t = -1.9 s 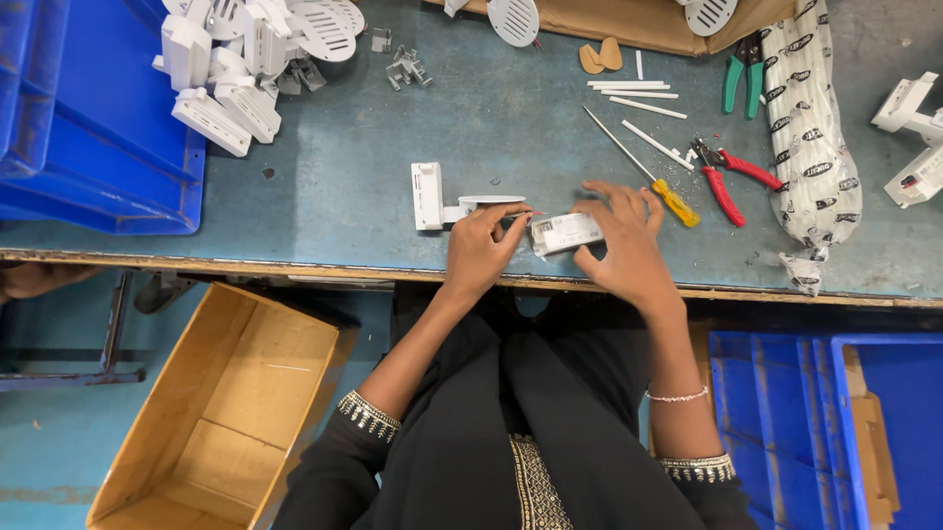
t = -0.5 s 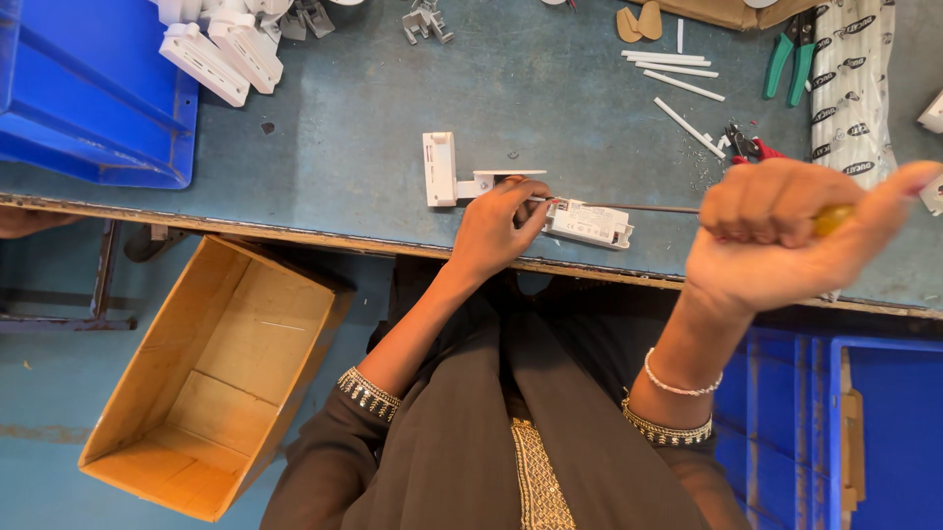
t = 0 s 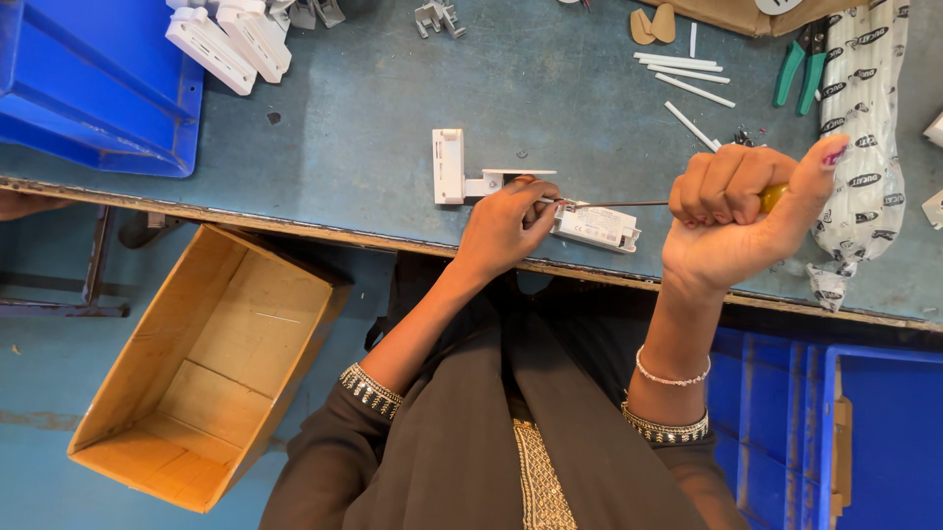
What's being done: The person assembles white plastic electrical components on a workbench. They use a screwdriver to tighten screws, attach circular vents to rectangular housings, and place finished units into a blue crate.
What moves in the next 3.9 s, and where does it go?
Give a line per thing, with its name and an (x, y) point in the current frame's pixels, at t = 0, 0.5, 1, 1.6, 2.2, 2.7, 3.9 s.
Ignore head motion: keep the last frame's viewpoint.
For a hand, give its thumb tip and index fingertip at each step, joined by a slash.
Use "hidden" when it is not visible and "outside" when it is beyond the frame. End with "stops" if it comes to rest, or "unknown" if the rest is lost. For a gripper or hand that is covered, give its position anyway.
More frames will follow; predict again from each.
yellow-handled screwdriver: (666, 203) (639, 204) (639, 207) (635, 208) stops
white track adapter with round vent: (470, 181) (470, 184) (493, 149) (497, 155) stops
right hand: (855, 166)/(750, 229) (788, 153)/(717, 224) (779, 152)/(716, 226) (778, 150)/(717, 220) (781, 162)/(723, 219) (795, 175)/(729, 216) (789, 176)/(732, 215)

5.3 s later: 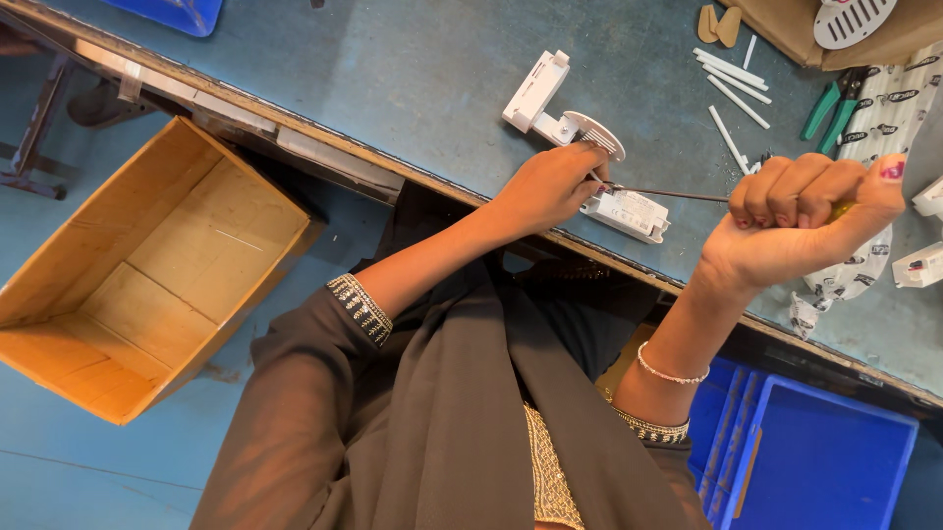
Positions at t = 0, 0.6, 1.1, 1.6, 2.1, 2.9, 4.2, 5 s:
white track adapter with round vent: (550, 119) (550, 119) (550, 117) (553, 121) (552, 125) (550, 123) (572, 105) (603, 97)
left hand: (601, 187)/(599, 174) (601, 189)/(598, 174) (609, 187)/(604, 170) (607, 194)/(608, 177) (601, 201)/(617, 180) (600, 206)/(615, 183) (620, 184)/(620, 178) (611, 188)/(612, 179)
right hand: (903, 187)/(816, 228) outside/(849, 231) (909, 163)/(829, 218) (897, 162)/(816, 215) (899, 162)/(823, 214) (893, 156)/(819, 213) (871, 153)/(807, 210) (877, 153)/(803, 217)

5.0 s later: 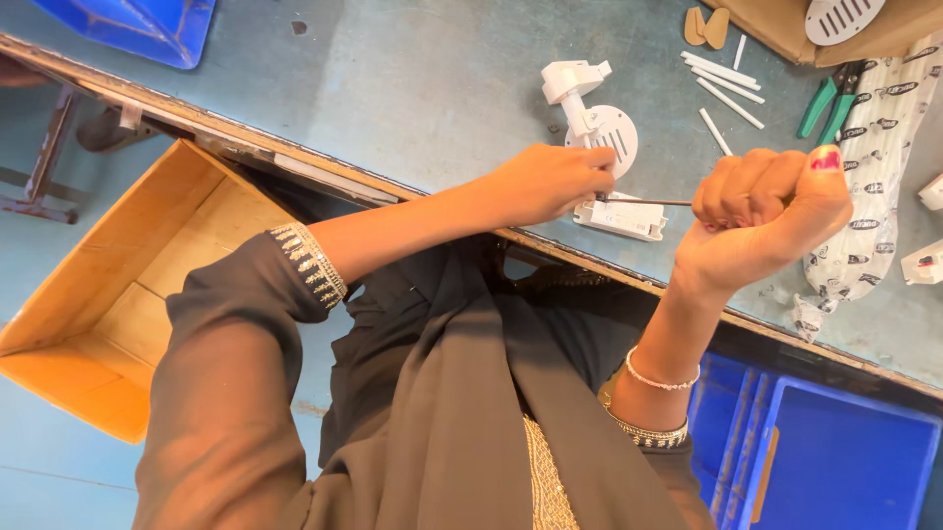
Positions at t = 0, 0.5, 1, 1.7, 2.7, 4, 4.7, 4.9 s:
yellow-handled screwdriver: (688, 203) (687, 203) (688, 204) (690, 200) (778, 244) (754, 253) (736, 163) (735, 156)
white track adapter with round vent: (579, 112) (574, 117) (568, 122) (569, 117) (576, 122) (523, 144) (530, 138) (530, 138)
left hand: (592, 201)/(593, 192) (584, 194)/(592, 181) (589, 199)/(585, 195) (583, 197)/(588, 185) (584, 206)/(601, 192) (579, 201)/(583, 192) (466, 4)/outside outside
right hand: (839, 165)/(774, 229) (826, 166)/(764, 230) (833, 164)/(775, 226) (839, 162)/(771, 224) outside/(873, 275) (720, 234)/(721, 224) (715, 208)/(721, 190) (711, 206)/(718, 184)

